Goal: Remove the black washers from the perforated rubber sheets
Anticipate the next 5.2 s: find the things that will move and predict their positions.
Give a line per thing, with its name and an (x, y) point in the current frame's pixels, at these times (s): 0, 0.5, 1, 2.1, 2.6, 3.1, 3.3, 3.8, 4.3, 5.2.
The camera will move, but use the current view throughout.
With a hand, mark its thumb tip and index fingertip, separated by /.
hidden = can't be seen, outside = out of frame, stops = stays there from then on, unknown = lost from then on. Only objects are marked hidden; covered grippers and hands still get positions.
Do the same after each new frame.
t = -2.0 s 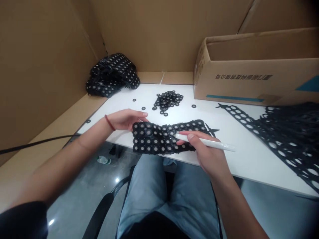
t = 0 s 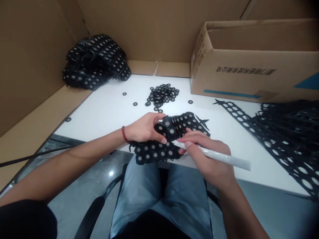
white pen-shaped tool: (211, 154) (209, 156) (214, 154) (220, 144) (216, 146) (215, 145) (213, 146) (207, 145) (218, 146) (212, 147)
left hand: (169, 144)/(168, 130) (169, 143)/(166, 130) (171, 144)/(169, 130) (171, 137)/(170, 125) (170, 140)/(167, 132) (173, 139)/(168, 130) (172, 140)/(169, 130) (174, 135)/(169, 129) (176, 135)/(172, 126) (177, 136)/(173, 128)
right hand: (185, 143)/(178, 145) (186, 145)/(177, 146) (189, 144)/(182, 145) (200, 134)/(190, 135) (194, 136)/(186, 136) (193, 137)/(185, 136) (190, 138)/(182, 137) (186, 138)/(178, 138) (197, 137)/(189, 135) (191, 139)/(183, 138)

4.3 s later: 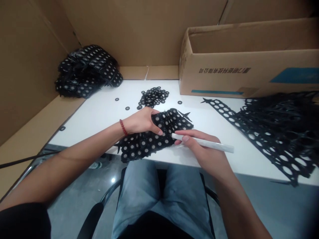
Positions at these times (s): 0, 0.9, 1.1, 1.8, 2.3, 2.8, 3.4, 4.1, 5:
white pen-shaped tool: (202, 143) (197, 144) (198, 142) (211, 139) (213, 139) (212, 139) (208, 141) (223, 139) (215, 140)
left hand: (165, 135)/(162, 127) (166, 136)/(162, 129) (166, 134)/(163, 127) (170, 132)/(167, 124) (176, 135)/(170, 128) (175, 135)/(172, 128) (176, 134)/(168, 127) (182, 131)/(180, 123) (182, 132)/(176, 123)
right hand: (183, 136)/(176, 134) (179, 138)/(172, 138) (180, 136)/(174, 136) (191, 131)/(184, 131) (195, 132)/(187, 131) (192, 132)/(185, 132) (189, 135)/(182, 136) (202, 130)/(195, 130) (196, 134)/(189, 133)

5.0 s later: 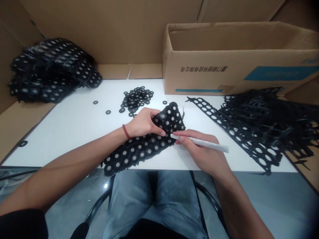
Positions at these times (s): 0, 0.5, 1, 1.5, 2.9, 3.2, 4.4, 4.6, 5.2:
white pen-shaped tool: (199, 142) (199, 140) (209, 140) (209, 141) (205, 142) (204, 140) (223, 142) (220, 142) (216, 143)
left hand: (168, 135)/(161, 127) (174, 129)/(164, 126) (172, 133)/(164, 128) (172, 133)/(164, 127) (171, 137)/(169, 128) (171, 135)/(168, 125) (179, 134)/(178, 127) (181, 135)/(178, 129) (181, 136)/(178, 129)
right hand: (181, 136)/(174, 136) (180, 135)/(174, 134) (190, 133)/(183, 131) (189, 134)/(182, 132) (185, 135)/(178, 135) (186, 133)/(179, 133) (201, 134)/(193, 131) (198, 135)/(191, 132) (195, 137)/(188, 135)

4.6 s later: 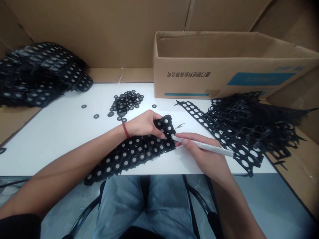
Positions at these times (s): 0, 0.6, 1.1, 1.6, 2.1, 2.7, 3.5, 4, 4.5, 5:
black perforated rubber sheet: (134, 149) (133, 149) (133, 149) (135, 149) (136, 150) (136, 150) (135, 150) (140, 145) (160, 130) (154, 128)
white pen-shaped tool: (202, 145) (199, 147) (203, 145) (209, 142) (214, 144) (213, 144) (206, 144) (200, 131) hidden hidden
left hand: (167, 139)/(165, 133) (167, 140)/(164, 133) (171, 134)/(165, 132) (171, 136)/(171, 130) (173, 138)/(169, 134) (172, 138)/(169, 137) (173, 137)/(172, 134) (163, 136)/(165, 122) (131, 134)/(132, 128) (121, 141)/(123, 132)
right hand: (182, 139)/(176, 136) (180, 141)/(174, 139) (183, 139)/(176, 138) (191, 135)/(183, 133) (194, 136)/(186, 134) (192, 137)/(186, 135) (188, 138)/(181, 139) (175, 127)/(180, 127) unknown

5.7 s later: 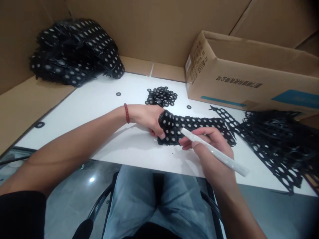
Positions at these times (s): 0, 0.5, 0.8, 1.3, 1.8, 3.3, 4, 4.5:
black perforated rubber sheet: (192, 129) (195, 126) (196, 126) (197, 126) (198, 126) (198, 128) (200, 126) (200, 126)
white pen-shaped tool: (214, 151) (212, 151) (211, 154) (214, 156) (218, 153) (227, 154) (219, 153) (219, 154)
left hand: (164, 138)/(164, 132) (171, 136)/(172, 126) (171, 136)/(173, 126) (174, 136)/(175, 122) (176, 135)/(175, 122) (184, 126)/(176, 122) (179, 136)/(180, 121) (179, 136)/(179, 121)
right hand: (193, 140)/(195, 135) (189, 140)/(191, 141) (187, 141)/(191, 143) (190, 144)/(191, 145) (193, 141)/(193, 143) (202, 139)/(204, 142) (196, 142)/(197, 143) (196, 142)/(197, 145)

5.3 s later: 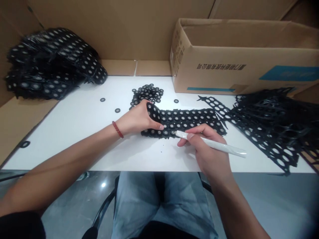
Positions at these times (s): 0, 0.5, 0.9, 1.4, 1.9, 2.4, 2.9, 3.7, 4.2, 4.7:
black perforated rubber sheet: (182, 121) (181, 121) (183, 120) (183, 120) (185, 119) (185, 120) (185, 123) (185, 129) (184, 126) (183, 126)
white pen-shaped tool: (211, 143) (208, 143) (207, 141) (208, 141) (208, 143) (206, 143) (219, 143) (230, 145) (222, 147) (212, 148)
right hand: (188, 134)/(188, 136) (186, 134)/(187, 135) (187, 132)/(186, 134) (188, 132)/(186, 134) (186, 133)/(186, 137) (186, 135)/(185, 138) (196, 133)/(195, 136) (207, 135)/(205, 138) (198, 141)/(197, 142) (189, 142)/(187, 143)

